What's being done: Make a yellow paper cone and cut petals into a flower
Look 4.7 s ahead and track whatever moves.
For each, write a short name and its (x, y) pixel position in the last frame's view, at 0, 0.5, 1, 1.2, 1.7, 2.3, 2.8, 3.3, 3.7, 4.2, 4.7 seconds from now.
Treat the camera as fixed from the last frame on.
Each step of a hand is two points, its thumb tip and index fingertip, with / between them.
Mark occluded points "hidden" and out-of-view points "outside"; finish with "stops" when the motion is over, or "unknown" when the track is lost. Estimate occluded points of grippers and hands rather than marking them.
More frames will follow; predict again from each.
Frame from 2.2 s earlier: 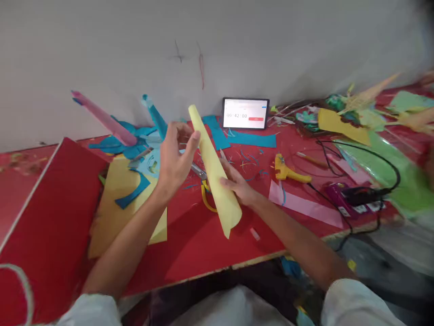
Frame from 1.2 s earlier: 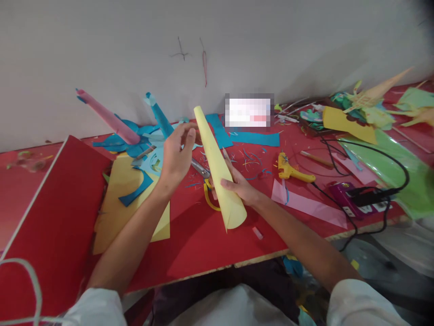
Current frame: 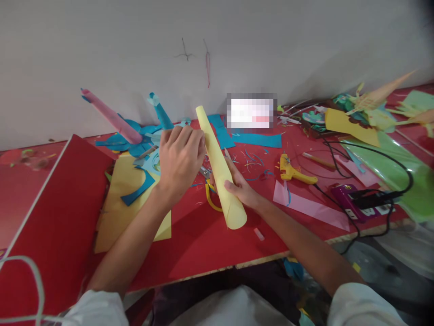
left hand: (200, 140)/(205, 144) (205, 138)/(208, 138) (204, 138)/(207, 140) (203, 138)/(207, 141) (203, 138)/(205, 139) (201, 139)/(206, 142) (204, 134)/(204, 125) (217, 146)/(219, 137) (208, 138)/(210, 144) (203, 128)/(200, 116) (206, 134)/(208, 118)
right hand: (222, 183)/(214, 156) (221, 179)/(215, 152) (220, 184)/(215, 152) (221, 185)/(218, 150) (219, 183)/(218, 149) (219, 183)/(218, 148) (222, 184)/(218, 148) (217, 186)/(214, 150) (215, 186)/(212, 154) unknown

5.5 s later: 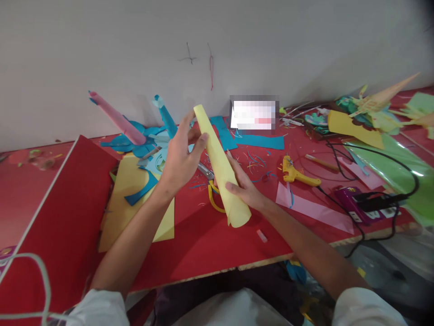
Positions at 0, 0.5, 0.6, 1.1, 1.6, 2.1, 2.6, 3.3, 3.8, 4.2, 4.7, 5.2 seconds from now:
yellow paper cone: (221, 168) (225, 177) (227, 177) (231, 178) (230, 178) (234, 178) (233, 177) (234, 183) (233, 182) (233, 182) (233, 182) (226, 170)
left hand: (211, 134)/(207, 111) (213, 135)/(215, 122) (215, 138)/(217, 129) (211, 144)/(217, 144) (207, 147)/(212, 150) (205, 150)/(210, 152) (215, 144)/(215, 151) (203, 143)/(207, 147) (223, 153)/(227, 144) (228, 156)/(227, 144) (228, 157)/(226, 143) (223, 148)/(215, 130)
right hand: (223, 184)/(218, 153) (231, 185)/(219, 157) (231, 184)/(219, 158) (230, 176)/(224, 158) (228, 178)/(221, 155) (234, 173)/(224, 156) (234, 172)/(222, 161) (230, 176)/(224, 171) (230, 172)/(224, 164) (228, 173)/(223, 164) (229, 173)/(223, 164) (231, 171)/(220, 166)

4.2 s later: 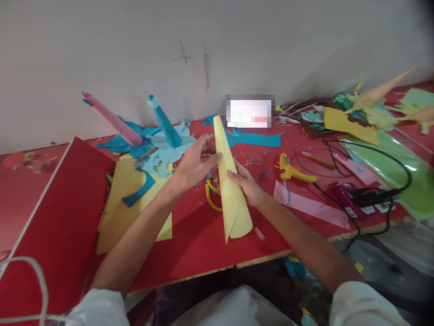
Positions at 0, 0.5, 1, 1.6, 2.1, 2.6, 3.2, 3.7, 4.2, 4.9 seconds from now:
yellow paper cone: (229, 181) (229, 181) (222, 169) (225, 166) (228, 158) (223, 158) (213, 172) (213, 191) (219, 196) (218, 185)
left hand: (224, 155)/(222, 143) (224, 157)/(222, 143) (219, 148)/(211, 130) (229, 152)/(221, 133) (226, 131)/(224, 128) (224, 131)/(219, 127) (214, 141)/(222, 146) (214, 160)/(222, 171) (222, 170)/(228, 176) (227, 179)/(228, 176)
right hand: (224, 172)/(220, 163) (224, 172)/(219, 164) (227, 170)/(217, 165) (236, 167)/(217, 173) (240, 165)/(222, 172) (234, 171)/(219, 166) (229, 169)/(230, 183) (223, 168)/(222, 171) (219, 174)/(216, 169) (260, 164)/(253, 164)

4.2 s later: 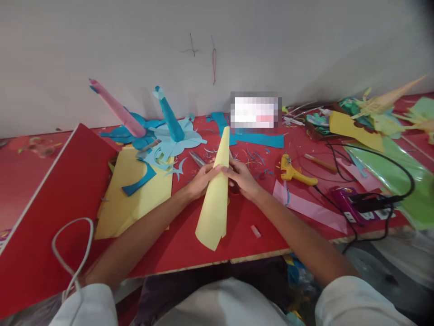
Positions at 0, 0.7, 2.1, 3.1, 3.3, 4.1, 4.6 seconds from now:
yellow paper cone: (217, 191) (217, 181) (216, 177) stops
yellow hot glue gun: (290, 171) (290, 171) (247, 159) (244, 161) (240, 161) stops
left hand: (222, 165)/(228, 172) (226, 174)/(228, 172) (225, 168)/(225, 168) (224, 167)/(224, 167) stops
right hand: (219, 169)/(217, 165) (261, 162)/(253, 162) (238, 163)/(239, 164) (237, 164)/(239, 164) (236, 166)/(238, 164) stops

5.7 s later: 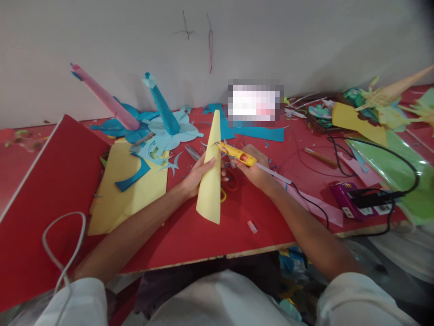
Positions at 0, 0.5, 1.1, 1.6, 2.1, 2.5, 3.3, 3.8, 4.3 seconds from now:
left hand: (218, 158)/(217, 154) (220, 159)/(219, 155) (216, 156)/(218, 152) (218, 156)/(219, 155) (218, 157)/(221, 158) (221, 160)/(219, 156) (214, 152)/(223, 158) (221, 162)/(218, 155) (212, 150)/(224, 159)

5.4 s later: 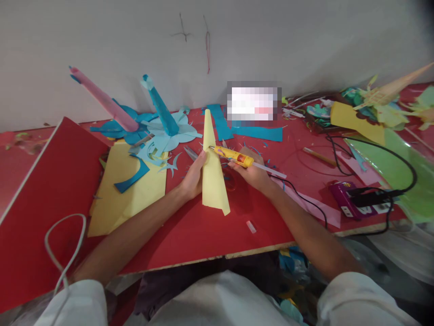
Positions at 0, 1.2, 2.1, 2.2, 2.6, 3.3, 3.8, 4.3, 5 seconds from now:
yellow hot glue gun: (234, 157) (233, 158) (232, 159) (232, 160) (232, 158) (242, 150) (250, 144) (248, 146) (236, 157)
left hand: (208, 148)/(217, 158) (221, 161)/(216, 157) (221, 164)/(216, 157) (221, 164)/(216, 157) (221, 164)/(217, 158) (209, 149)/(220, 160) (212, 153)/(216, 154) (213, 153)/(214, 155) (218, 160)/(213, 155)
right hand: (228, 164)/(233, 163) (227, 165)/(235, 167) (226, 166)/(234, 167) (226, 166)/(233, 168) (227, 164)/(233, 165) (233, 156)/(238, 158) (240, 148)/(242, 152) (238, 151)/(240, 155) (229, 164)/(232, 163)

